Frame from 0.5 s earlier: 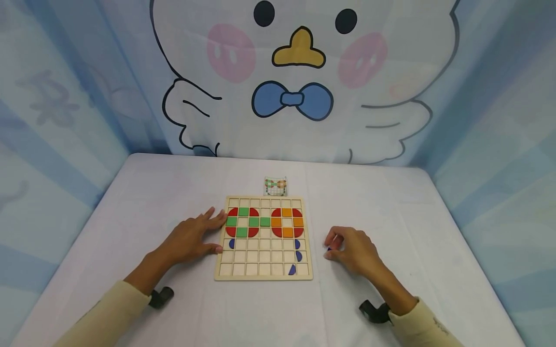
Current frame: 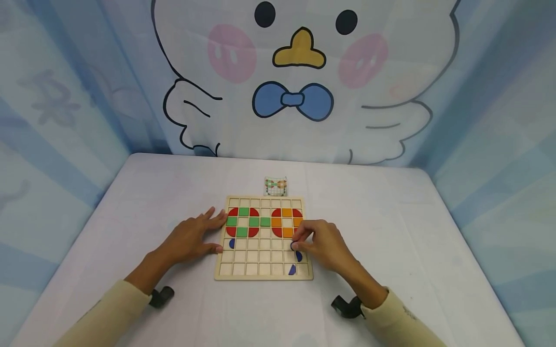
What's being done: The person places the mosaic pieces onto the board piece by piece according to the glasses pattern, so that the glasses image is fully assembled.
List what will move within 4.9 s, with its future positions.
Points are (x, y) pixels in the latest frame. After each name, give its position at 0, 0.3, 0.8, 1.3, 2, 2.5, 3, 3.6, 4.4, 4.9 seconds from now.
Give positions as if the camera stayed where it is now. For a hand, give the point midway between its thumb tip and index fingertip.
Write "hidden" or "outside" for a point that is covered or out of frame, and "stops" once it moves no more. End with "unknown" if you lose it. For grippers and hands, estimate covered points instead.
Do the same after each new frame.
blue semicircle mosaic piece: (293, 246) (272, 246) (246, 253) (230, 255) stops
blue semicircle mosaic piece: hidden (355, 262) (355, 262) (355, 262) (355, 262) (355, 262) hidden hidden hidden (307, 259)
right hand: (294, 244) (275, 244) (247, 248) (231, 250) (232, 251) (245, 249) (305, 244) (351, 255) (343, 262) (309, 256)

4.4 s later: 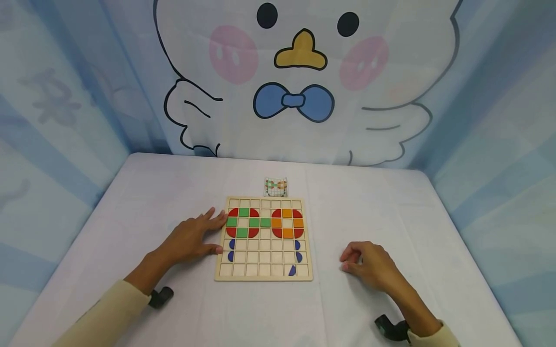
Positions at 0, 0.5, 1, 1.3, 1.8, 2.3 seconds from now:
blue semicircle mosaic piece: hidden (306, 260) (272, 255) (255, 258) (238, 265) (236, 269)
right hand: (343, 263) (309, 257) (276, 255) (260, 258) (243, 264) (241, 265)

